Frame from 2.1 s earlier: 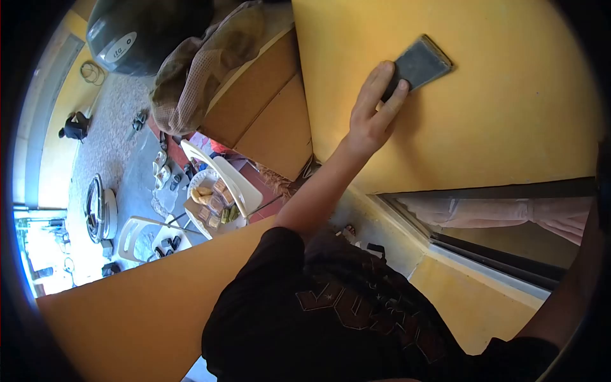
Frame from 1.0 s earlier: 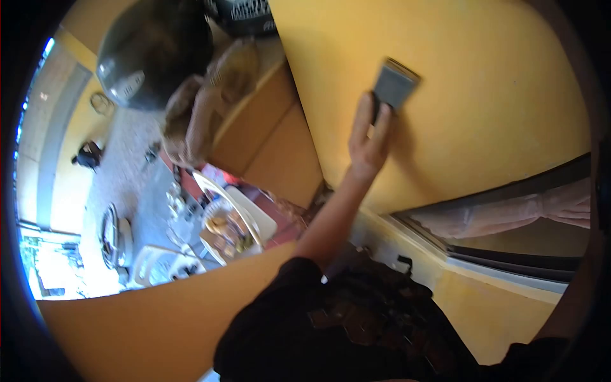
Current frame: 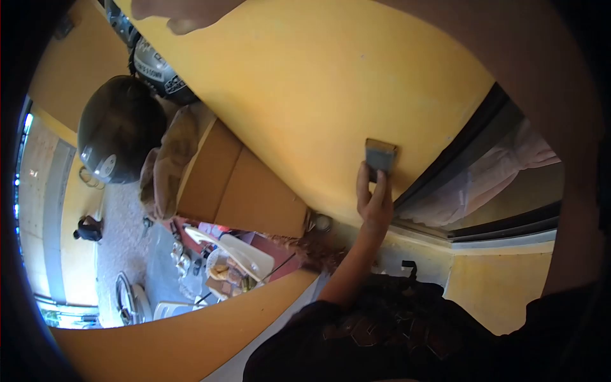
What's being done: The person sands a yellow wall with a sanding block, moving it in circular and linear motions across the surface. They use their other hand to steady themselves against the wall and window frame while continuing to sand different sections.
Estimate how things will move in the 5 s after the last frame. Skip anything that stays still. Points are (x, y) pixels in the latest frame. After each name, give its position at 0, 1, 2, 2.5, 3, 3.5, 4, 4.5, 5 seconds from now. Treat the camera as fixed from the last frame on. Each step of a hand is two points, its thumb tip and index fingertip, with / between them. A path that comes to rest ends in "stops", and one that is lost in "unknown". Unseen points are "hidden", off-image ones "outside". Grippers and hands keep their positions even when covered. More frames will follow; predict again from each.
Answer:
gray sanding block: (380, 159) (429, 147) (388, 164) (389, 161) (355, 154) (349, 151) (341, 151) (326, 143) (301, 130)
left hand: (380, 173)/(375, 165) (421, 174)/(422, 166) (389, 183)/(388, 175) (390, 180)/(388, 173) (366, 172)/(360, 164) (355, 172)/(350, 160) (351, 174)/(345, 162) (336, 167)/(330, 154) (316, 153)/(305, 142)
right hand: outside (201, 23)/(194, 10) (233, 63)/(224, 49) (259, 66)/(249, 54) (226, 47)/(212, 34) (375, 124)/(352, 96) (381, 113)/(374, 93) (379, 109)/(382, 87) (380, 110)/(384, 94)

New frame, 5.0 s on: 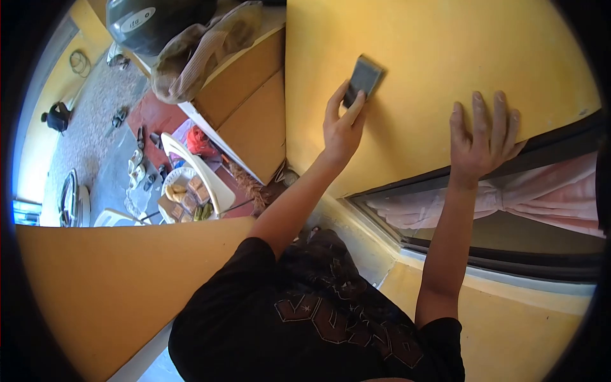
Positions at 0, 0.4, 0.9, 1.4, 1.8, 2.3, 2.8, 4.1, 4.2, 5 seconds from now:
gray sanding block: (364, 81) (378, 107) (370, 101) (375, 90) (351, 98) (351, 65) (333, 39) (301, 68) (305, 50) (299, 49)
left hand: (364, 107)/(364, 92) (374, 126)/(366, 108) (368, 122)/(362, 102) (376, 114)/(365, 92) (354, 112)/(344, 95) (346, 82)/(338, 64) (334, 63)/(324, 47) (306, 83)/(295, 71) (307, 69)/(296, 54) (304, 66)/(292, 52)
right hand: (457, 104)/(470, 96) (463, 106)/(470, 97) (468, 110)/(469, 100) (469, 116)/(469, 106) (457, 130)/(458, 121) (456, 139)/(456, 127) (457, 153)/(457, 137) (454, 137)/(450, 131) (453, 137)/(448, 133) (447, 135)/(444, 133)

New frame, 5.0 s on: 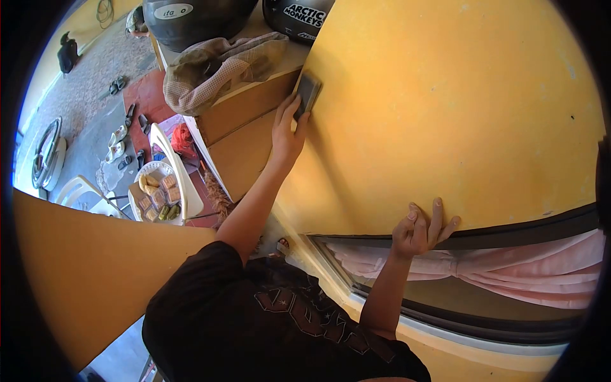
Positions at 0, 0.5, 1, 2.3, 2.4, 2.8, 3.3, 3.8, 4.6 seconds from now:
gray sanding block: (306, 95) (303, 107) (324, 117) (307, 90) (317, 94) (318, 72) (331, 57) (316, 108) (324, 125)
left hand: (305, 112)/(299, 96) (305, 125)/(297, 110) (324, 139)/(317, 121) (304, 110)/(299, 96) (312, 111)/(308, 96) (317, 94)/(309, 76) (326, 78)/(321, 60) (317, 125)/(310, 111) (325, 144)/(317, 130)

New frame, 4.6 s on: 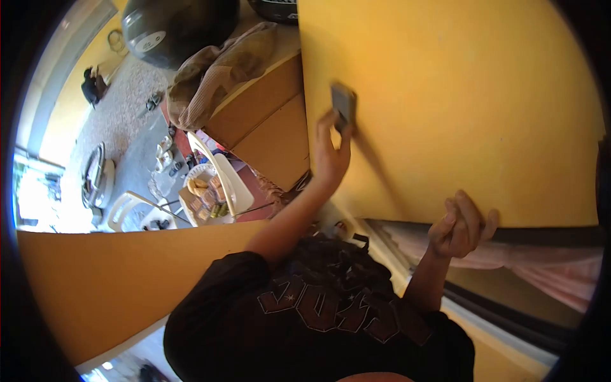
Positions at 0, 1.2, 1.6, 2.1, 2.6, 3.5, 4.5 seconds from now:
gray sanding block: (344, 107) (370, 80) (342, 70) (314, 74) (308, 53) (315, 23) (322, 92)
left hand: (349, 128)/(335, 113) (369, 106)/(358, 88) (345, 99)/(337, 83) (320, 95)/(309, 82) (318, 82)/(306, 68) (327, 51)/(309, 32) (324, 110)/(312, 99)
right hand: (456, 210)/(450, 206) (455, 207)/(447, 205) (455, 210)/(447, 207) (456, 207)/(447, 214) (459, 211)/(449, 215) (454, 214)/(449, 223) (449, 210)/(444, 213)

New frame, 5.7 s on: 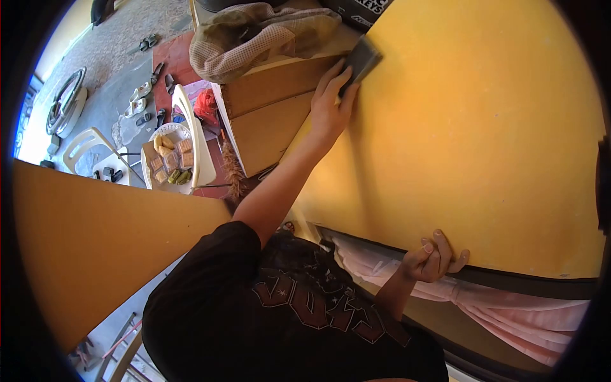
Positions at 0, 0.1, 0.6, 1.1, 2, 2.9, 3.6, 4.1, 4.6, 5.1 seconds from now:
gray sanding block: (360, 64) (373, 65) (351, 97) (358, 118) (385, 114) (367, 124) (360, 138) (385, 129) (407, 144) (417, 203)
left hand: (354, 85)/(349, 69) (364, 87)/(360, 71) (351, 117)/(344, 102) (356, 141)/(351, 122) (377, 139)/(377, 119) (365, 141)/(360, 124) (357, 156)/(353, 141) (381, 149)/(380, 134) (395, 161)/(400, 146) (397, 210)/(408, 202)
right hand: (436, 245)/(427, 244) (436, 246)/(424, 245) (436, 247)/(425, 246) (435, 245)/(425, 242) (438, 242)/(428, 244) (436, 241)/(426, 243) (433, 242)/(423, 244) (433, 238)/(425, 247) (434, 243)/(425, 244) (462, 277)/(466, 267)

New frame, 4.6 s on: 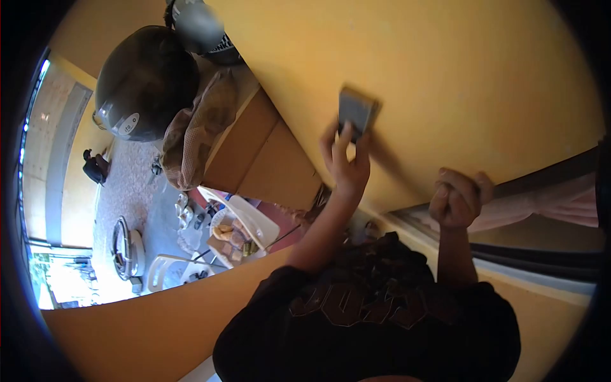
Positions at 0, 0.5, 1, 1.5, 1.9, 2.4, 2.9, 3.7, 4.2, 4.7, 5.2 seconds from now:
gray sanding block: (356, 113) (410, 155) (351, 211) (327, 241) (333, 248) (333, 234) (345, 232) (317, 235) (328, 234) (325, 232) (362, 233)
left hand: (362, 134)/(347, 123) (400, 172)/(398, 162) (354, 227)/(345, 215) (329, 257)/(323, 244) (332, 261)/(327, 250) (333, 248)/(327, 237) (345, 247)/(339, 233) (320, 249)/(313, 237) (329, 248)/(324, 236) (327, 245)/(316, 234) (363, 249)/(352, 234)
right hand: (445, 185)/(442, 190) (478, 217)/(479, 201) (414, 62)/outside (364, 207)/(347, 187) (311, 59)/(266, 7) outside unknown

